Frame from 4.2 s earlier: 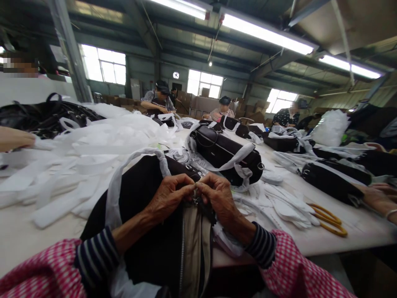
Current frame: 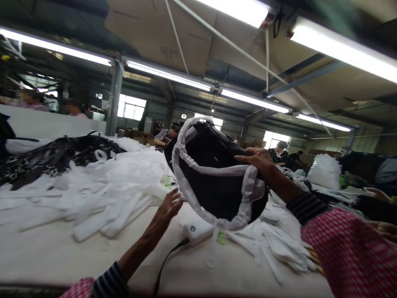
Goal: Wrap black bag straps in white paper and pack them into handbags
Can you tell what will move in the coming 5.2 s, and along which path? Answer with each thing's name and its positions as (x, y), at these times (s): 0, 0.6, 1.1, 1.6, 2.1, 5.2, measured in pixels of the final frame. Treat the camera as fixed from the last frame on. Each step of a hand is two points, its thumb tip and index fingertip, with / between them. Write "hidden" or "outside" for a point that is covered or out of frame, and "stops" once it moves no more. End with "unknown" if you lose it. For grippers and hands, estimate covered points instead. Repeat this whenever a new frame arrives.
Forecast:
black handbag with white-wrapped handles: (217, 175) (169, 267) (168, 260) (160, 262) (160, 253) (154, 246)
left hand: (181, 199)/(180, 191) (128, 225)/(122, 216) (157, 226)/(155, 218) (192, 197)/(192, 190) (189, 199)/(186, 196) (177, 210)/(180, 216)
right hand: (233, 156)/(239, 156) (199, 244)/(208, 251) (205, 248)/(205, 242) (243, 235)/(242, 230) (207, 210)/(203, 199) (200, 229)/(199, 231)

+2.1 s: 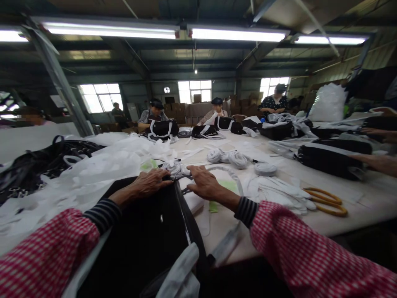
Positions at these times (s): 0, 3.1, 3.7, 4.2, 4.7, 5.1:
black handbag with white-wrapped handles: (149, 240) (140, 237) (142, 242) (148, 247) (142, 244) (137, 241)
left hand: (171, 180)/(171, 176) (161, 194)/(166, 198) (157, 199)/(167, 202) (164, 194)/(164, 196) unknown
right hand: (191, 185)/(186, 175) (183, 209)/(183, 211) unknown

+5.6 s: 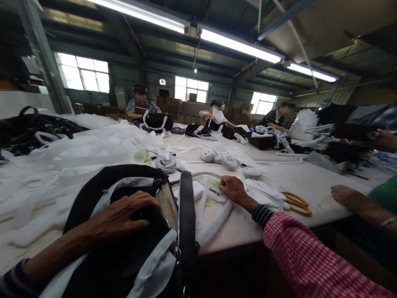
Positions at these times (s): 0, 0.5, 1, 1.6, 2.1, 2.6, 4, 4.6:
black handbag with white-wrapped handles: (130, 233) (133, 229) (133, 242) (120, 243) (135, 240) (133, 235) (126, 240) (127, 239)
small green paper piece: (217, 183) (220, 183) (212, 175) (161, 202) (158, 203) (159, 204) (163, 196) (164, 194)
left hand: (146, 220)/(158, 209) (147, 221)/(159, 210) (142, 223)/(156, 216) (134, 207)/(131, 214) (154, 191)/(151, 193) (147, 192)/(153, 195) (146, 202)/(153, 203) (144, 203)/(155, 204)
right hand: (222, 186)/(222, 188) (219, 179)/(226, 186) (210, 172)/(211, 176) (162, 198)/(163, 203) (162, 201)/(161, 204) (163, 199)/(163, 202) (164, 193)/(162, 194) (164, 192)/(164, 190)

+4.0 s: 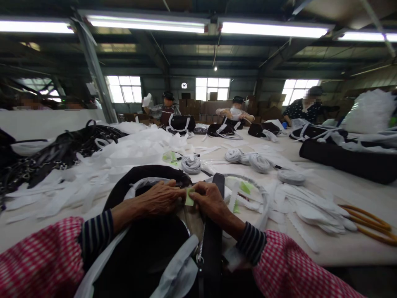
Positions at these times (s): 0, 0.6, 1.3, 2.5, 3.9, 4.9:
left hand: (175, 202)/(181, 203) (172, 203)/(183, 205) (173, 201)/(182, 202) (180, 191)/(181, 198) (178, 195)/(176, 202) (177, 195)/(176, 202)
right hand: (190, 195)/(189, 196) (190, 193)/(191, 192) (189, 190)/(187, 190) (183, 190)/(182, 188) (183, 199)/(181, 195) (180, 207)/(182, 210)

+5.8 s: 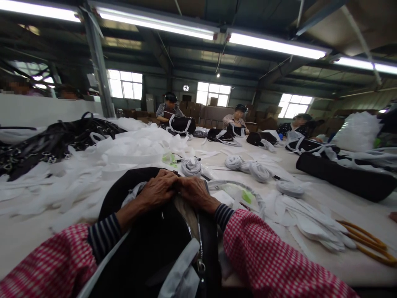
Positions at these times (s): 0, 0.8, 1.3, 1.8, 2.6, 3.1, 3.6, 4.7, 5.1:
black handbag with white-wrapped handles: (158, 236) (168, 221) (171, 222) (166, 218) (168, 230) (168, 222) (165, 230) (162, 244) (162, 246)
coiled strap wrapped in white paper: (190, 167) (190, 167) (190, 167) (190, 169) (264, 219) (266, 223) stops
left hand: (174, 190)/(179, 188) (194, 198)/(193, 196) (193, 198)/(192, 202) (192, 199)/(192, 202) (195, 198)/(192, 202) stops
right hand: (181, 188)/(179, 188) (192, 196)/(194, 194) (199, 184)/(198, 188) (191, 158)/(195, 160) (268, 203)/(267, 203) (240, 198)/(242, 197) (242, 197)/(242, 199) (243, 219)/(243, 216) (245, 209)/(247, 213)

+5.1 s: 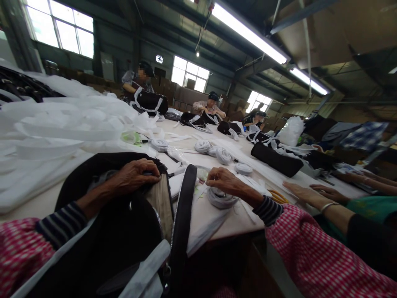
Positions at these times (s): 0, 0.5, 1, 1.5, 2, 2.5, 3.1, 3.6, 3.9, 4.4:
black handbag with white-wrapped handles: (118, 225) (116, 227) (117, 225) (123, 216) (124, 213) (122, 218) (125, 220) (122, 222) stops
coiled strap wrapped in white paper: (222, 195) (222, 195) (222, 195) (222, 195) (222, 195) (222, 195) (214, 198) stops
right hand: (207, 185)/(208, 188) (205, 193)/(205, 193) (217, 182)/(220, 180) (230, 173)/(228, 173) (216, 180)/(218, 180) (220, 172)/(225, 175) (204, 177)/(206, 180) (212, 191)/(217, 193) (206, 187)/(210, 189) (210, 190)/(214, 191)

